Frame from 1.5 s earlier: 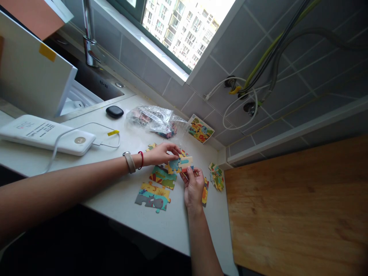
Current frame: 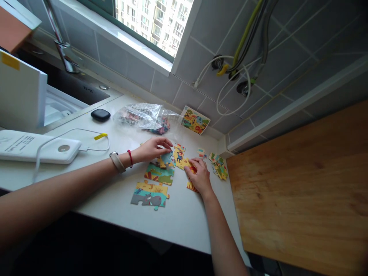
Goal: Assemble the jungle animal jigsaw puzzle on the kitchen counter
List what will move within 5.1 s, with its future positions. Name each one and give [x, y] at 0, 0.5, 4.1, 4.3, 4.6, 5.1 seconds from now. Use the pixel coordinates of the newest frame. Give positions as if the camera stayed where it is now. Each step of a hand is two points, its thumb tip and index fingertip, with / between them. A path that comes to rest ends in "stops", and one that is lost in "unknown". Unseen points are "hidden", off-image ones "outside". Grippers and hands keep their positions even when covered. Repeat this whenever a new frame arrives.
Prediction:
yellow puzzle section with dark animal: [181, 158] [180, 170] stops
light blue elephant puzzle piece: [167, 158] [175, 160] hidden hidden hidden [193, 156]
blue puzzle piece with cream edge: hidden hidden [225, 174] [224, 173] [221, 165] [216, 152]
left hand: [171, 151]/[171, 148] [178, 154]/[177, 151] [220, 179]/[232, 178] [221, 176]/[231, 175] [230, 176]/[232, 175] [222, 153]/[216, 142]
right hand: [186, 167]/[187, 161] [186, 172]/[186, 169] unknown

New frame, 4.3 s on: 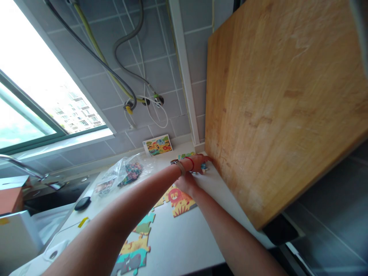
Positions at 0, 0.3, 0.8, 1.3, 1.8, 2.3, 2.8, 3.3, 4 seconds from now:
blue puzzle piece with cream edge: [204, 166] [195, 163] [178, 158] [170, 173] [172, 173] [172, 172] [173, 172] [172, 173] [170, 168]
left hand: [203, 172]/[212, 163] [206, 166]/[209, 163] [176, 157]/[171, 151] [166, 173]/[165, 175] [162, 182]/[162, 174] [163, 183]/[162, 174] [163, 183]/[162, 177] [162, 184]/[161, 175] [161, 185]/[163, 172]
right hand: [174, 178]/[173, 178] [174, 176]/[174, 178] [180, 162]/[178, 162] [170, 170]/[173, 167] [171, 172]/[177, 167] [171, 174]/[177, 168] [172, 175]/[175, 171] [170, 177]/[175, 170] [170, 171]/[177, 167]

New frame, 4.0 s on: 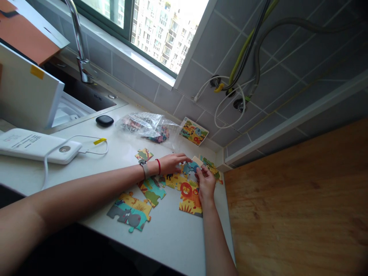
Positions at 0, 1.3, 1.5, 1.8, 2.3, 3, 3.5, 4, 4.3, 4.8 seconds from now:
left hand: [179, 170]/[191, 163] [182, 167]/[190, 156] [182, 168]/[190, 156] [182, 169]/[191, 156] [183, 169]/[191, 156] [183, 169]/[190, 161] [183, 168]/[179, 166] stops
right hand: [198, 168]/[199, 167] [199, 162]/[200, 161] stops

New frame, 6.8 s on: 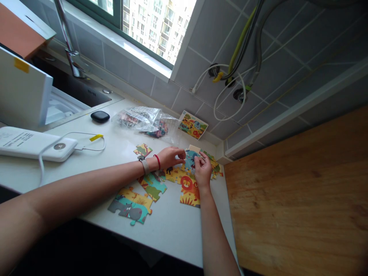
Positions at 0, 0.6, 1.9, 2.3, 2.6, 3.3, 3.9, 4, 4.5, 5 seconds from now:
light blue elephant puzzle piece: [188, 163] [188, 163] [183, 164] [183, 164] [183, 164] [180, 162] stops
blue puzzle piece with cream edge: [193, 153] [192, 153] [188, 154] [193, 156] [190, 156] [186, 157] [187, 157] [187, 157] [189, 156] [184, 155]
left hand: [184, 162]/[182, 160] [183, 162]/[181, 161] [178, 138]/[180, 146] [180, 147]/[177, 151] [179, 153]/[178, 154] [175, 167]/[180, 154] [175, 164]/[177, 160] [177, 164]/[178, 160] [177, 166]/[183, 153] [174, 150]/[181, 145]
right hand: [196, 156]/[198, 152] [195, 156]/[198, 152] [190, 156]/[193, 153] [195, 156]/[199, 158] [192, 157]/[196, 158] [189, 158]/[192, 158] [190, 158]/[193, 157] [190, 157]/[193, 157] [192, 157]/[196, 155] [186, 155]/[190, 154]

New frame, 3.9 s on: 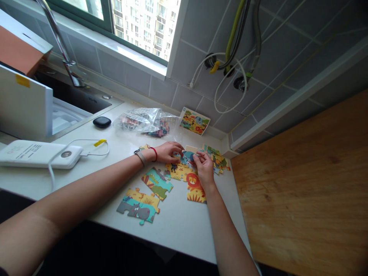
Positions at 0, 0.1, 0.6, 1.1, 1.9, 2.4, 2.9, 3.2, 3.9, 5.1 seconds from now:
left hand: [180, 162]/[181, 158] [182, 162]/[182, 157] [181, 163]/[186, 150] [177, 147]/[184, 142] [181, 153]/[182, 154] [182, 144]/[181, 152] [174, 133]/[181, 140] [173, 132]/[181, 142] [177, 134]/[181, 145] [186, 143]/[182, 150]
right hand: [193, 154]/[197, 154] [194, 154]/[197, 154] [195, 153]/[199, 151] [190, 152]/[194, 150] [188, 154]/[185, 153] [196, 151]/[192, 150] [211, 156]/[207, 156] [174, 175]/[178, 176] [163, 198]/[170, 183] [171, 197]/[174, 183]

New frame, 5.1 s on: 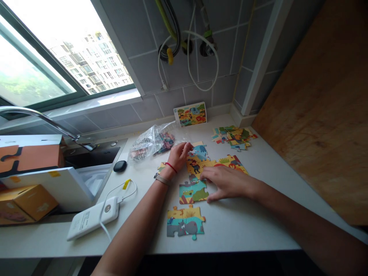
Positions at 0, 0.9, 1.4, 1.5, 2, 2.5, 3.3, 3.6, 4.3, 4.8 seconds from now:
hippo puzzle section: [185, 222] [189, 221] [184, 223] [183, 223] [183, 223] [182, 226] [177, 231] [159, 224] [161, 193] [177, 189]
green crocodile puzzle section: [193, 192] [192, 193] [190, 195] [189, 195] [190, 195] [188, 197] [188, 198] [188, 200] [189, 209] [186, 215]
left hand: [191, 142]/[194, 150] [186, 233]/[188, 202] [181, 235]/[185, 207] [180, 235]/[184, 207] [178, 235]/[183, 209] [176, 238]/[182, 212] [175, 245]/[175, 218] [159, 236]/[158, 215] [162, 197]/[161, 186] [170, 191]/[172, 180]
right hand: [208, 200]/[204, 185] [205, 204]/[196, 194] [201, 207]/[193, 196] [200, 207]/[192, 196] [200, 207]/[192, 195] [199, 210]/[193, 200] [199, 212]/[193, 200] [201, 212]/[195, 201] [206, 221]/[197, 212] [196, 223]/[189, 216]

